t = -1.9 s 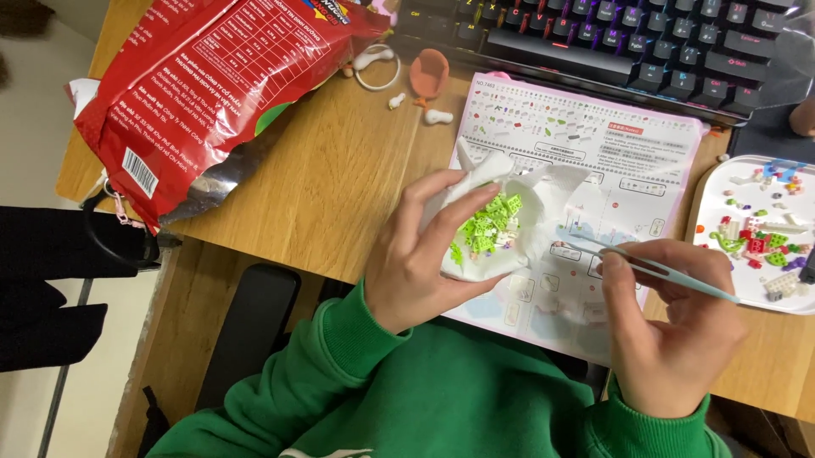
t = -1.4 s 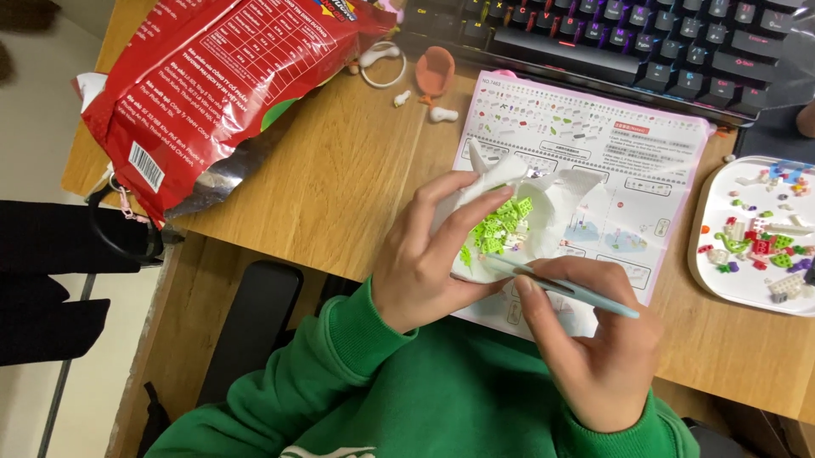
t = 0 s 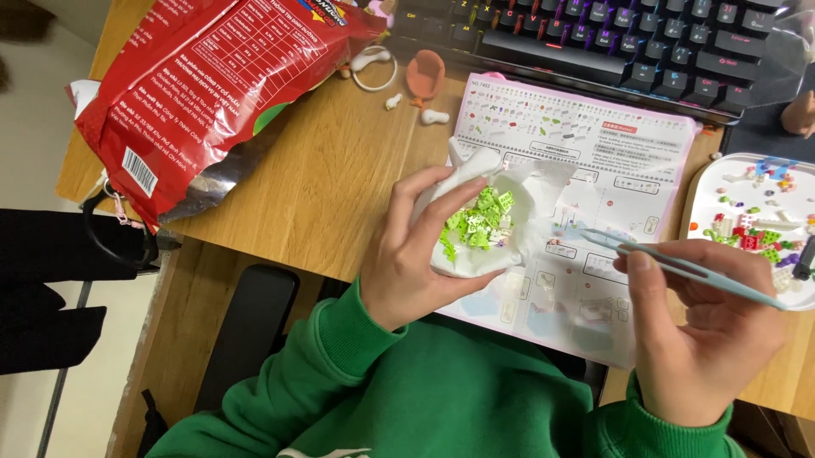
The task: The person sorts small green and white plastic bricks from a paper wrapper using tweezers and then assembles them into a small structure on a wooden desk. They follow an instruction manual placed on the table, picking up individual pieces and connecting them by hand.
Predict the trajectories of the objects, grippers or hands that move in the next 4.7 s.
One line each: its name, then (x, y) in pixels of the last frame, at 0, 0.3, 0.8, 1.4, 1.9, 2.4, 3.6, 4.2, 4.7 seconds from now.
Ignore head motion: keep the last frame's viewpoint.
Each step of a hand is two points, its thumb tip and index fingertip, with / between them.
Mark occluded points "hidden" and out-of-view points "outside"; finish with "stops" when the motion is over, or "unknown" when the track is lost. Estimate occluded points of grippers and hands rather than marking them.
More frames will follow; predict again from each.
white paper-lined cup of small bricks: (485, 220) (491, 221) (511, 235) (506, 236) (510, 235) (517, 216) (524, 207) stops
light blue tweezers: (679, 267) (695, 285) (533, 304) (582, 284) (528, 303) (562, 282) (614, 271) (590, 261) (588, 255)
left hand: (504, 266)/(477, 184) (508, 268)/(482, 186) (521, 286)/(492, 190) (521, 282)/(491, 191) (523, 286)/(494, 191) (533, 269)/(505, 165) (534, 256)/(513, 166) (531, 249)/(513, 168) (528, 249)/(515, 169)
right hand: (638, 247)/(665, 255) (644, 263)/(681, 262) (509, 288)/(506, 275) (553, 262)/(563, 252) (503, 289)/(506, 276) (537, 269)/(542, 253) (579, 249)/(590, 244) (562, 242)/(570, 233) (562, 232)/(566, 228)

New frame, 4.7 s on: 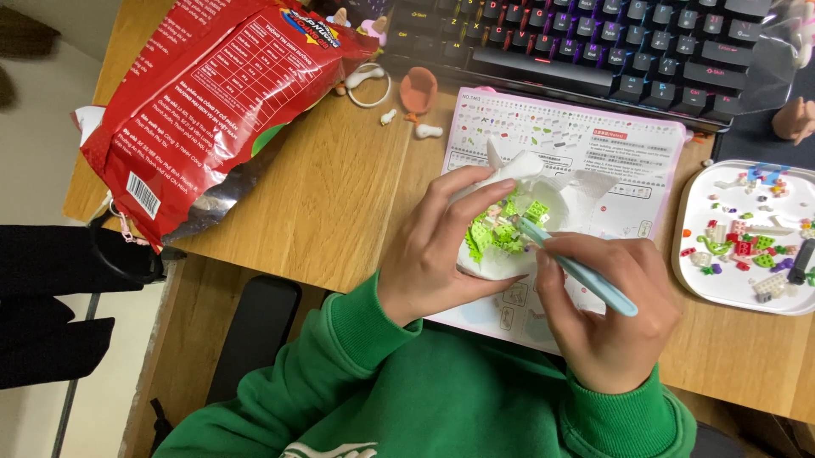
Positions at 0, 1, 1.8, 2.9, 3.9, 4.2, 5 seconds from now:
white paper-lined cup of small bricks: (513, 223) (465, 183) (464, 185) (433, 187) (424, 186) (420, 180) (417, 178)
light blue tweezers: (577, 268) (632, 285) (615, 275) (576, 324) (540, 323) (543, 323) (636, 331)
left hand: (521, 261)/(503, 186) (497, 231)/(421, 149) (498, 230)/(423, 150) (476, 224)/(393, 153) (462, 221)/(388, 152) (458, 212)/(383, 150) (451, 208)/(381, 143)
right hand: (551, 246)/(555, 243) (601, 268)/(610, 265) (588, 267)/(594, 263) (554, 324)/(554, 312) (527, 313)/(527, 302) (533, 315)/(528, 304) (611, 315)/(627, 322)

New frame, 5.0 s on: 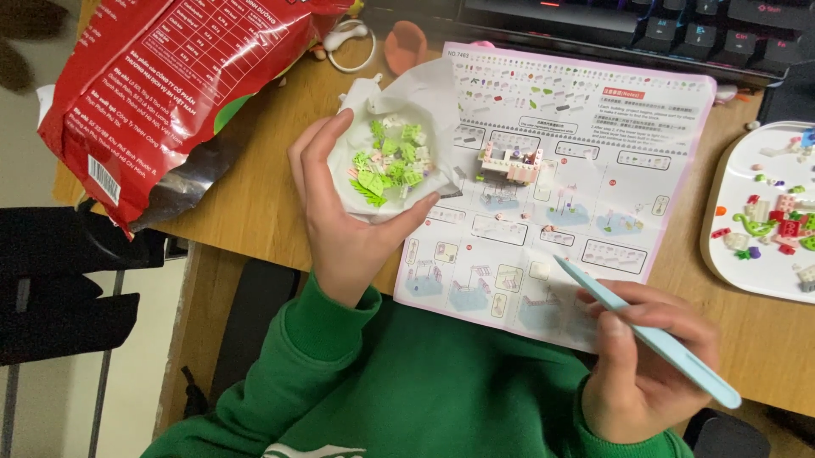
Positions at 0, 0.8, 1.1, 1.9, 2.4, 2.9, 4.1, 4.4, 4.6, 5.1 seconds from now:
white paper-lined cup of small bricks: (392, 156) (392, 162) (391, 163) (408, 183) (476, 227) (500, 244) (496, 231) stops
light blue tweezers: (643, 331) (606, 325) (599, 329) (649, 340) (642, 343) (569, 304) (559, 288) (565, 295) (566, 295) (552, 293)
left hand: (434, 191)/(347, 118) (438, 195)/(346, 129) (438, 193)/(342, 129) (447, 235)/(363, 144) (492, 283)/(449, 177) (514, 290)/(486, 202) (513, 278)/(481, 194) (515, 280)/(479, 191) (515, 278)/(479, 194) (513, 269)/(479, 193)
right hand: (616, 312)/(635, 320) (587, 319)/(587, 307) (585, 323)/(584, 310) (611, 324)/(619, 315) (595, 315)/(617, 315) (532, 288)/(538, 280) (524, 262)/(533, 260) (528, 271)/(540, 266) (527, 269)/(538, 263) (517, 263)/(528, 262)

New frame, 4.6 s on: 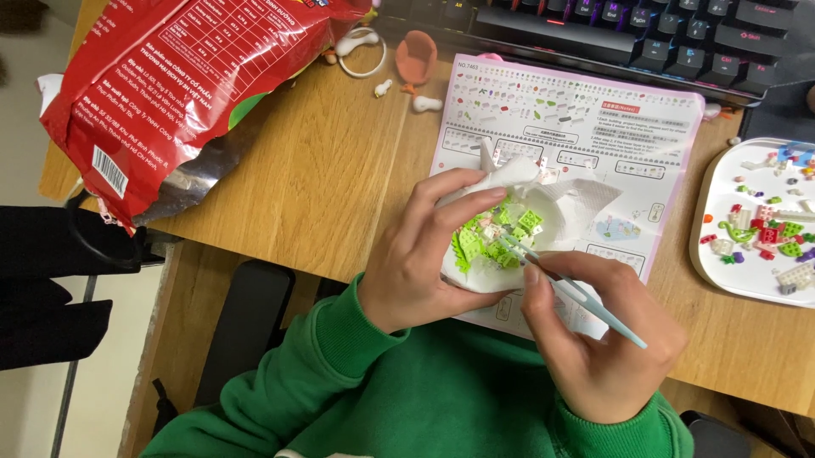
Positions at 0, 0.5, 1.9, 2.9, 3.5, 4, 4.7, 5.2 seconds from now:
white paper-lined cup of small bricks: (507, 232) (503, 230) (449, 206) (514, 248) (514, 244) (512, 243) (515, 247) (475, 229)
light blue tweezers: (574, 291) (560, 289) (655, 285) (601, 318) (579, 338) (577, 326) (558, 315) (646, 323)
left hand: (522, 277)/(493, 193) (521, 267)/(493, 193) (476, 259)/(418, 166) (524, 303)/(506, 203) (525, 294)/(508, 206) (526, 292)/(506, 205) (526, 292)/(513, 210) (486, 288)/(454, 185)
right hand: (536, 267)/(547, 261) (527, 261)/(538, 260) (623, 256)/(636, 257) (558, 298)/(570, 290) (533, 314)/(542, 307) (538, 304)/(542, 298) (521, 303)/(528, 296) (600, 297)/(613, 296)

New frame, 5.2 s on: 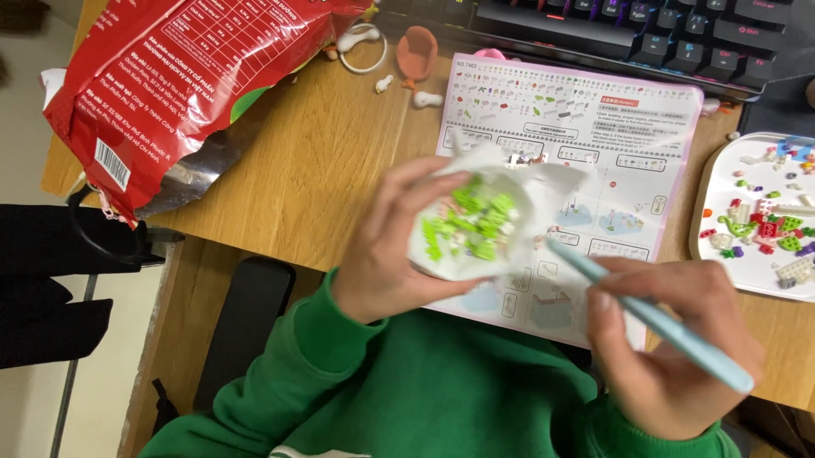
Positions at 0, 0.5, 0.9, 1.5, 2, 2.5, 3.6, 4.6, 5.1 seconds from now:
white paper-lined cup of small bricks: (475, 221) (356, 180) (359, 184) (368, 180) (398, 212) (547, 273) (514, 240) (514, 250) (506, 253)
light blue tweezers: (644, 312) (691, 286) (648, 321) (618, 320) (651, 347) (739, 370) outside (656, 364) (571, 322)
left hand: (486, 280)/(454, 176) (393, 224)/(315, 140) (390, 226)/(318, 148) (400, 215)/(323, 147) (427, 265)/(353, 170) (547, 326)/(539, 223) (516, 297)/(491, 188) (520, 305)/(500, 202) (514, 305)/(496, 209)
right hand: (599, 287)/(612, 286) (653, 263)/(672, 261) (618, 304)/(630, 296) (595, 302)/(601, 297) (618, 323)/(631, 316) (712, 347)/(730, 337) outside (613, 336)/(628, 323) (543, 293)/(551, 285)

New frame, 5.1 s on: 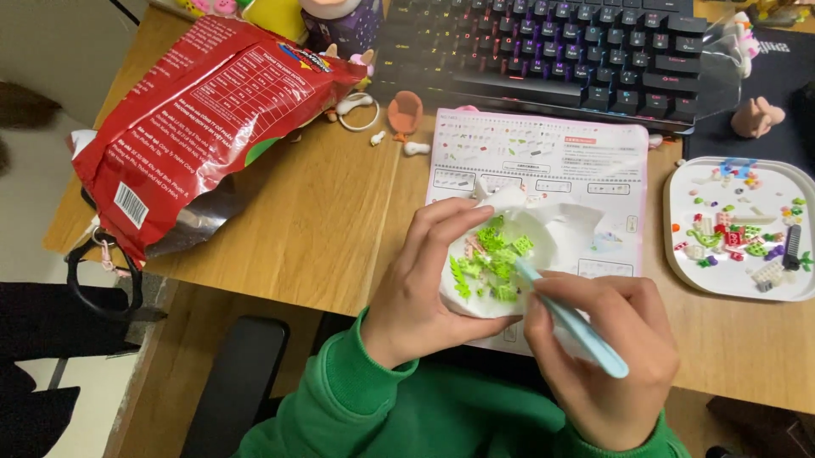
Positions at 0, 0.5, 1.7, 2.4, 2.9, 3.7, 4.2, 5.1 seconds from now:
white paper-lined cup of small bricks: (499, 258) (500, 262) (501, 260) (503, 259) (466, 232) (407, 198) (431, 208) (420, 213)
light blue tweezers: (569, 317) (598, 365) (562, 296) (578, 309) (687, 294) (645, 307) (730, 340) outside
left hand: (513, 314)/(485, 213) (517, 318)/(487, 214) (517, 315)/(487, 213) (517, 315)/(490, 214) (498, 286)/(431, 186) (443, 240)/(369, 163) (461, 259)/(394, 169) (450, 267)/(390, 171)
right hand: (539, 293)/(545, 283) (563, 332)/(560, 333) (533, 286)/(539, 268) (539, 298)/(546, 292) (665, 279)/(685, 273) (611, 294)/(609, 288) (685, 315)/(697, 307) (740, 341)/outside

